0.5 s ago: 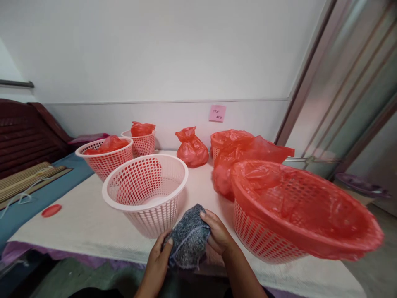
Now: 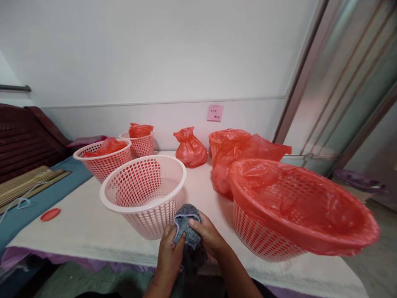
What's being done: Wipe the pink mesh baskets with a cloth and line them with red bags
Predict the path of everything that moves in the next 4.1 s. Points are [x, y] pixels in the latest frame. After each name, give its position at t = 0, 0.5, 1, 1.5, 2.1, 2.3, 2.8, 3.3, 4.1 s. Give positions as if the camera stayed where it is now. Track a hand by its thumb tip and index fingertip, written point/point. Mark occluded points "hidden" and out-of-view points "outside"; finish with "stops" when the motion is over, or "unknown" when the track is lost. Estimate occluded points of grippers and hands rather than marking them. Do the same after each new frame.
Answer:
gray cleaning cloth: [189, 236] [194, 235] [190, 238] [184, 239] [178, 243] [173, 251] [173, 252] [183, 234] [188, 241]
left hand: [184, 231]/[187, 232] [173, 223]/[178, 222] [184, 221]/[187, 218] [173, 226]/[172, 231] [163, 253]/[162, 244] [156, 259]/[154, 260] [165, 251]/[163, 253] [169, 252]/[163, 238] [172, 249]/[171, 245]
right hand: [190, 220]/[188, 210] [207, 209]/[204, 202] [189, 221]/[186, 222] [188, 226]/[189, 225] [193, 220]/[193, 221] [182, 235]/[184, 235] [183, 234]/[180, 233] [206, 211]/[204, 206] [212, 236]/[206, 234]

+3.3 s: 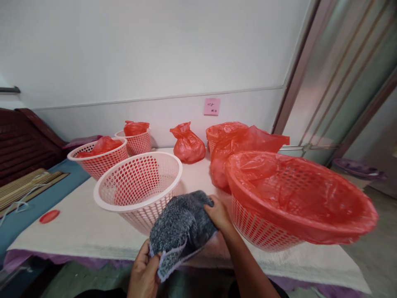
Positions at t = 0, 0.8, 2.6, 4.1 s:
gray cleaning cloth: [181, 229] [187, 236] [180, 244] hidden
left hand: [166, 249]/[161, 235] [172, 245]/[171, 240] [158, 270]/[156, 268] [121, 226]/[125, 225]
right hand: [204, 206]/[202, 201] [211, 230]/[205, 229] outside/[173, 258] unknown

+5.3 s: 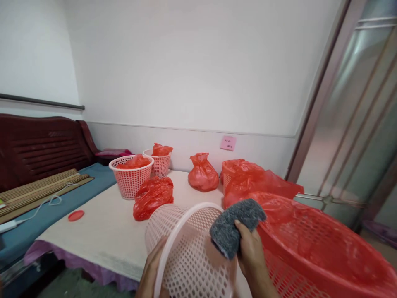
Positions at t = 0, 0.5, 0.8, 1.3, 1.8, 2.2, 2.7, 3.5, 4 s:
pale pink mesh basket: [189, 251] [189, 246] [189, 244] [194, 246] [193, 246] [195, 240] [195, 243] [181, 228] [184, 227]
gray cleaning cloth: [236, 226] [180, 219] [141, 257] [150, 256] [153, 270] [159, 257] [159, 264] [189, 278] [159, 281]
right hand: [236, 221]/[235, 217] [181, 237]/[174, 222] [157, 261]/[145, 241] [155, 249]/[159, 222] [147, 282]/[160, 238] [158, 284]/[161, 244] [154, 269]/[156, 243] [201, 278]/[196, 272] [170, 285]/[170, 284]

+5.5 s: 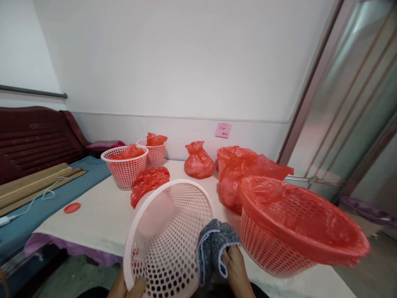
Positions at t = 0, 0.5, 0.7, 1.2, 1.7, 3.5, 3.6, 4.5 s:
pale pink mesh basket: hidden hidden hidden [170, 246] [161, 237] [206, 255] [206, 256] [192, 246]
gray cleaning cloth: [215, 247] [204, 209] [183, 208] [199, 214] [211, 265] [180, 263] [180, 263] [172, 263]
right hand: [220, 242]/[216, 234] [211, 198]/[211, 192] [186, 207]/[186, 189] [206, 212]/[199, 197] [209, 242]/[203, 239] unknown

